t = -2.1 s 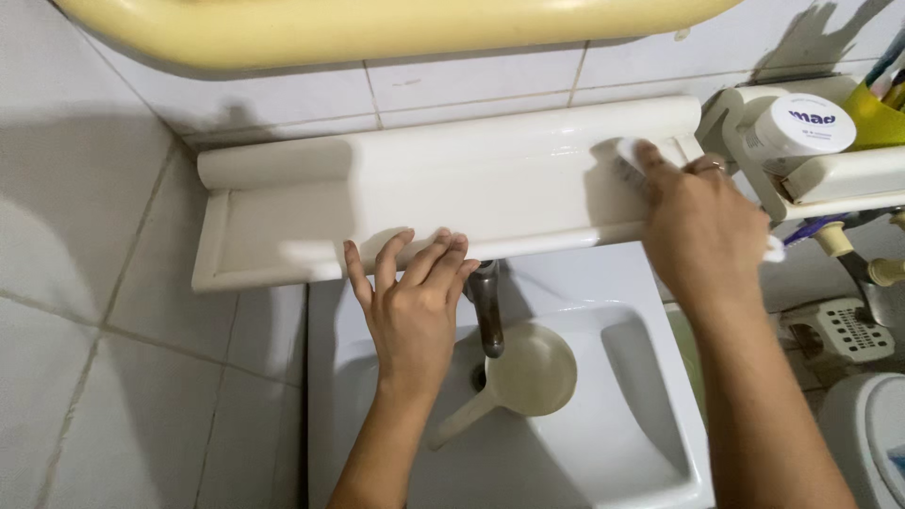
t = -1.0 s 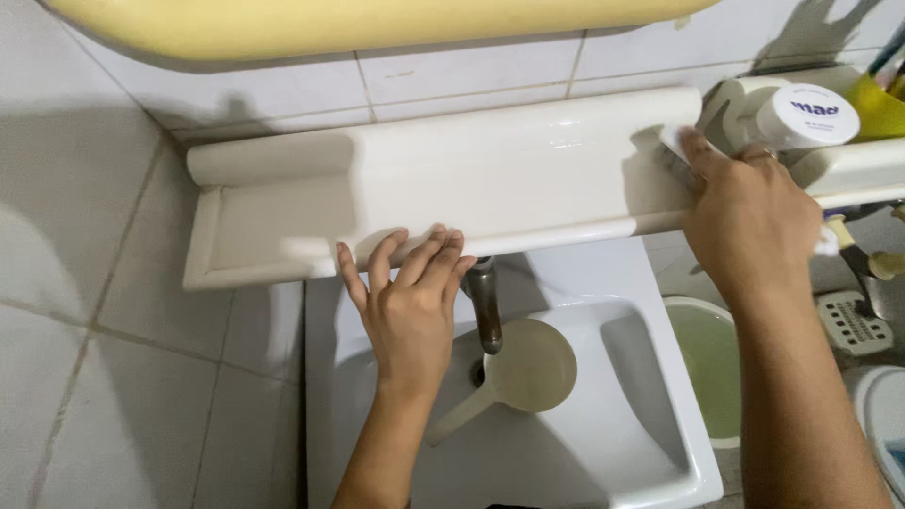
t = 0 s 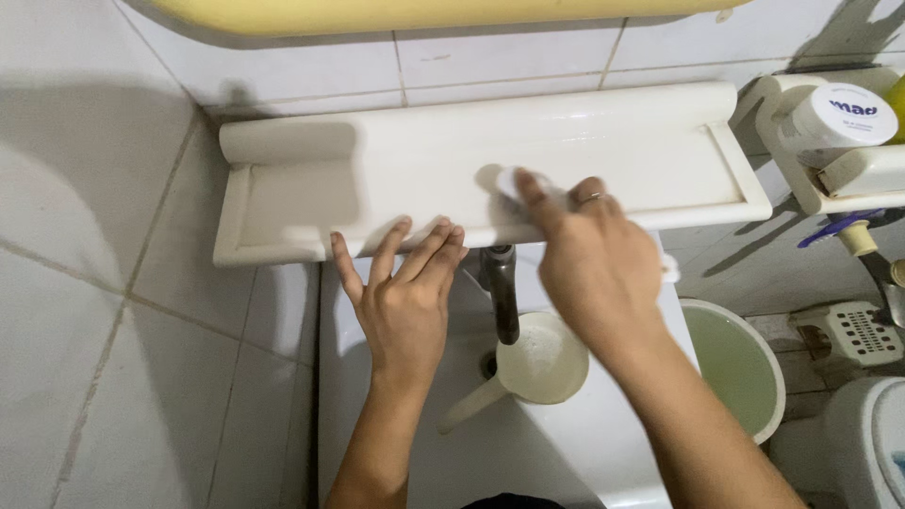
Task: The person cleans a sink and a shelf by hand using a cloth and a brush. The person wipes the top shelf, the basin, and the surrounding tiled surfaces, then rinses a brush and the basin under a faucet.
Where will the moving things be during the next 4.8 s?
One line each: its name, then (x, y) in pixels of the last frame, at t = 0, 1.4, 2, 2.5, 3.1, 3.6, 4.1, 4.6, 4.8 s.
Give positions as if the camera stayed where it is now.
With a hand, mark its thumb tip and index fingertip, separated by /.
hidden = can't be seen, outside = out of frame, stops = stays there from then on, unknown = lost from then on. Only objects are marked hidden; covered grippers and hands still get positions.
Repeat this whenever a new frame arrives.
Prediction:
white scrub brush: (566, 215) (595, 297) (550, 366) (547, 358) (558, 350) (628, 291) (582, 283) (648, 258) (609, 262)
cream plastic water dipper: (536, 363) (536, 363) (534, 356) (539, 351) (516, 348) stops
left hand: (464, 255)/(460, 244) (455, 335)/(449, 327) (504, 388)/(484, 364) (511, 392)/(490, 380) (485, 390)/(460, 371) (528, 394)/(529, 383) (544, 352)/(552, 345) (531, 330)/(539, 286) (524, 331)/(540, 282)
right hand: (574, 207)/(519, 172) (588, 316)/(581, 265) (530, 364)/(533, 351) (535, 376)/(537, 364) (554, 361)/(544, 338) (624, 293)/(623, 268) (578, 290)/(571, 257) (645, 260)/(642, 229) (604, 260)/(603, 229)

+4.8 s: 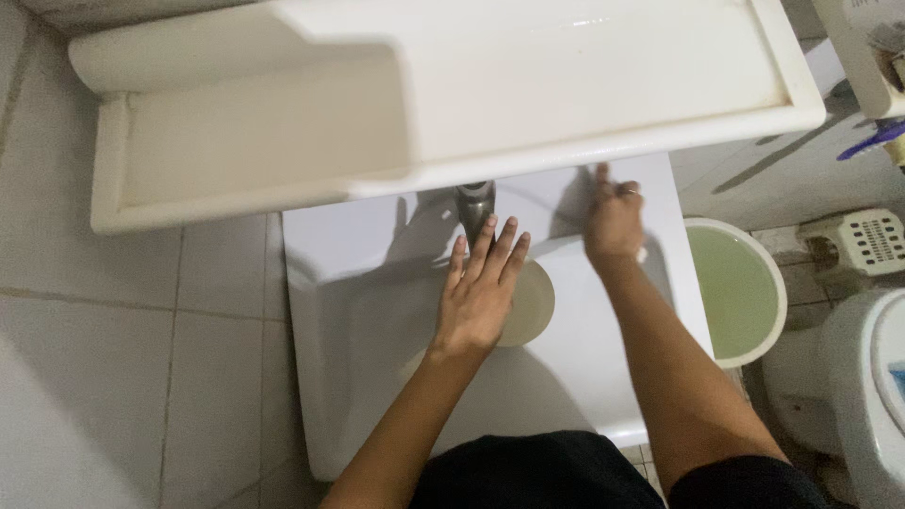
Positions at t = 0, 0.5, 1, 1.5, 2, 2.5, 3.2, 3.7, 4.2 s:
white scrub brush: (611, 202) (627, 192) (655, 181) (556, 197) (621, 202) (633, 230) (532, 215) (529, 246) (441, 261)
left hand: (508, 291)/(527, 232) (503, 284)/(525, 238) (509, 281)/(528, 237) (505, 289)/(528, 240) (510, 302)/(529, 241) (514, 292)/(526, 239) (508, 280)/(520, 231) (514, 305)/(480, 245) (465, 357)/(430, 299)
right hand: (605, 199)/(606, 162) (617, 187)/(608, 165) (662, 162)/(661, 172) (548, 213)/(547, 165) (613, 169)/(628, 189) (628, 237)/(623, 189) (520, 229)/(509, 180) (525, 260)/(504, 221) (445, 279)/(439, 239)

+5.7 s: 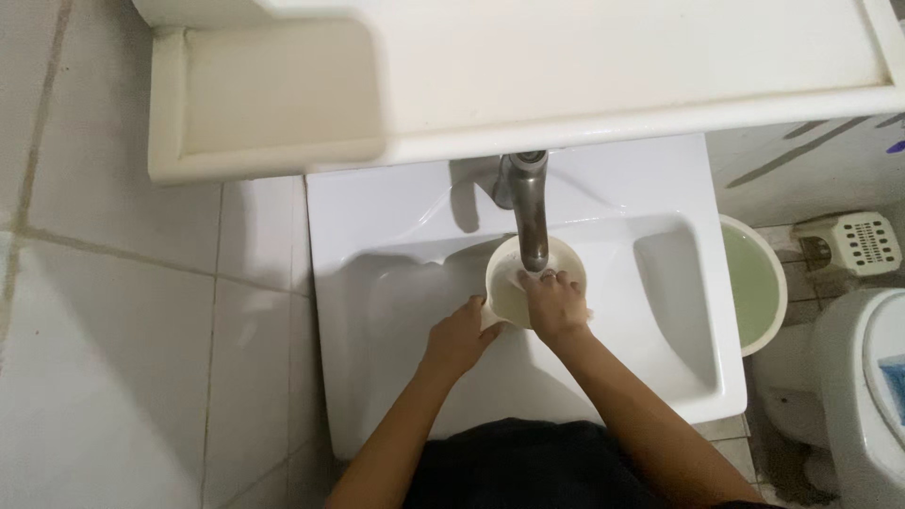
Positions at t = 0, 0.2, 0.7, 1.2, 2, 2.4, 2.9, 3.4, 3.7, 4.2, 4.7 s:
white scrub brush: (546, 290) (546, 288) (456, 247) (456, 186) (463, 175) (418, 180) (326, 198) (374, 221) (431, 199) (445, 259) (500, 292)
cream plastic water dipper: (529, 284) (529, 283) (493, 288) (464, 293) stops
left hand: (502, 326)/(482, 303) (498, 330)/(479, 309) (466, 339)/(446, 319) (445, 342)/(418, 323) (371, 302)/(352, 268) (366, 296)/(342, 261) (343, 284)/(320, 254) (359, 288)/(330, 261) (369, 295)/(341, 265) (413, 312)/(390, 279) (460, 334)/(439, 298)
right hand: (533, 300)/(519, 275) (535, 298)/(519, 280) (455, 254)/(458, 211) (460, 214)/(451, 159) (474, 200)/(452, 143) (427, 193)/(403, 148) (349, 208)/(308, 175) (392, 230)/(349, 200) (437, 210)/(409, 163) (449, 273)/(432, 232) (491, 306)/(489, 293)

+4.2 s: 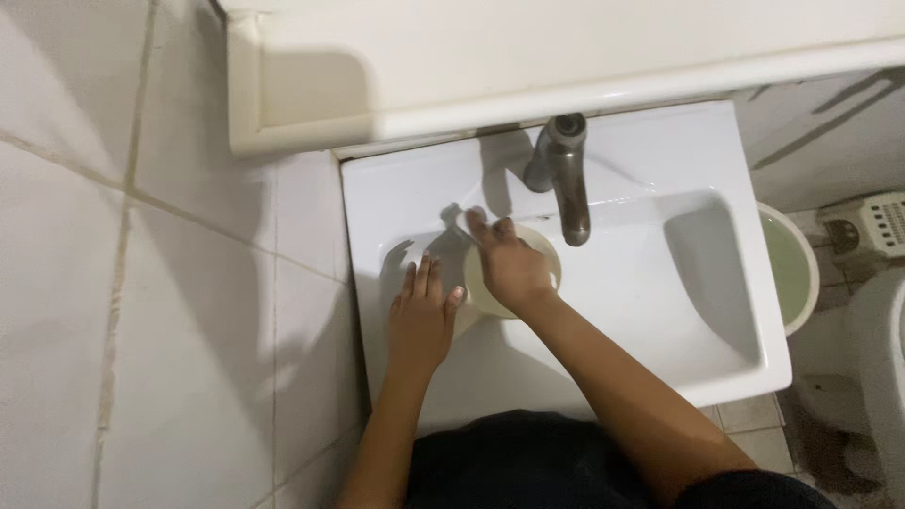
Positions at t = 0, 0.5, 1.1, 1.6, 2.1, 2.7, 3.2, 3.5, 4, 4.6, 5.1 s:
white scrub brush: (486, 239) (537, 275) (601, 281) (695, 310) (585, 313) (622, 300) (615, 303) (643, 268) (549, 261) (542, 271) (566, 261)
cream plastic water dipper: (505, 276) (505, 276) (505, 276) (505, 276) (505, 276) (505, 276) (506, 269) (502, 276) (467, 279) stops
left hand: (458, 290)/(434, 261) (503, 311)/(481, 278) (552, 321)/(536, 281) (586, 343)/(573, 305) (587, 346)/(573, 309) (580, 343)/(573, 302) (518, 319)/(526, 305) (496, 323)/(507, 314) (467, 325)/(476, 316) (519, 313)/(497, 276) (515, 315)/(507, 273)
right hand: (491, 253)/(473, 214) (528, 289)/(525, 277) (596, 281)/(588, 254) (694, 318)/(688, 283) (588, 322)/(572, 291) (623, 311)/(609, 275) (618, 312)/(593, 282) (647, 281)/(627, 247) (555, 271)/(542, 252) (549, 278)/(529, 249) (574, 273)/(550, 243)

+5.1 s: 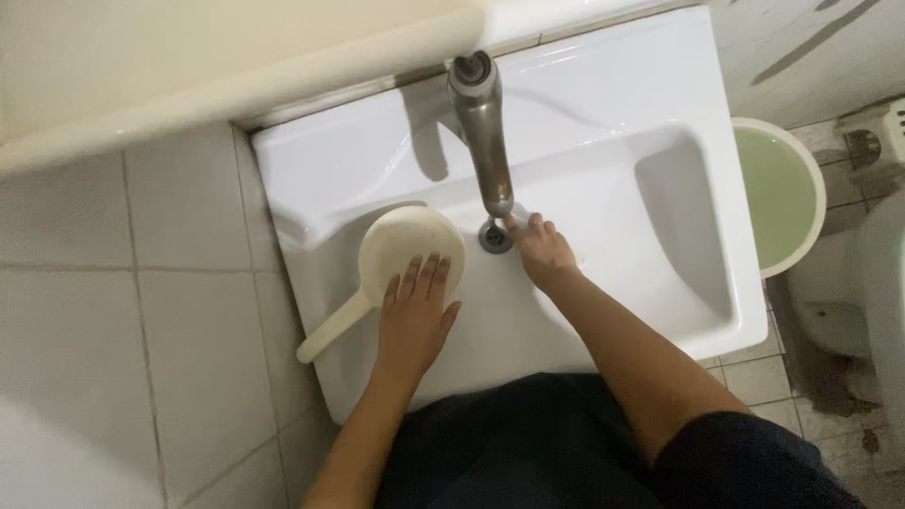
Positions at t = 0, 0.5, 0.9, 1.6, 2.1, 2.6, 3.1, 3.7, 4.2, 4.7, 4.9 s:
white scrub brush: (526, 233) (515, 237) (515, 247) (522, 248) (428, 266) (436, 252) (522, 234) (530, 206) (525, 204) (532, 201) (503, 179)
left hand: (457, 305)/(444, 260) (457, 305)/(442, 261) (456, 307)/(441, 263) (449, 314)/(429, 271) (439, 309)/(400, 274) (430, 311)/(392, 275) (469, 305)/(434, 254) stops
right hand: (534, 246)/(508, 213) (523, 250)/(501, 213) (515, 257)/(494, 232) (526, 257)/(504, 234) (435, 277)/(422, 254) (443, 269)/(439, 263) (542, 255)/(544, 242) (545, 215)/(550, 209) (536, 212)/(536, 215) (533, 208)/(556, 218) (517, 190)/(530, 184)

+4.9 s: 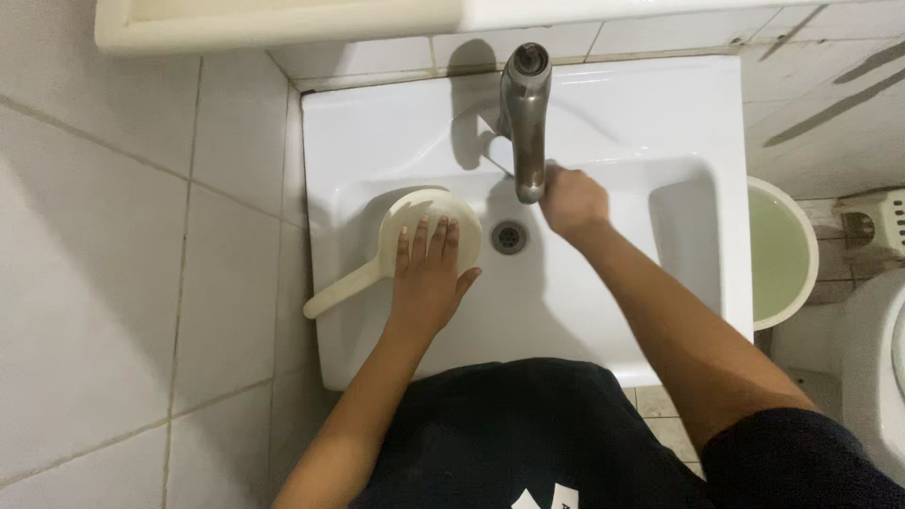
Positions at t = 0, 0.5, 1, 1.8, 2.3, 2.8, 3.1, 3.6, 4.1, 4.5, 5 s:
white scrub brush: (520, 167) (454, 177) (582, 167) (646, 206) (566, 197) (656, 173) (585, 183) (599, 198) (659, 195) (645, 172) (516, 184)
left hand: (478, 272)/(451, 224) (479, 272)/(450, 225) (497, 267)/(471, 218) (510, 265)/(487, 214) (508, 266)/(484, 217) (509, 264)/(485, 213) (514, 263)/(491, 211) (510, 267)/(487, 215) (517, 268)/(496, 217) (519, 271)/(496, 220) (513, 267)/(489, 215)
right hand: (532, 178)/(543, 177) (454, 187)/(480, 204) (573, 175)/(596, 204) (655, 226)/(668, 215) (574, 209)/(587, 209) (670, 190)/(684, 186) (597, 190)/(605, 186) (612, 204)/(618, 214) (678, 206)/(688, 213) (676, 195)/(688, 191) (545, 198)/(546, 198)

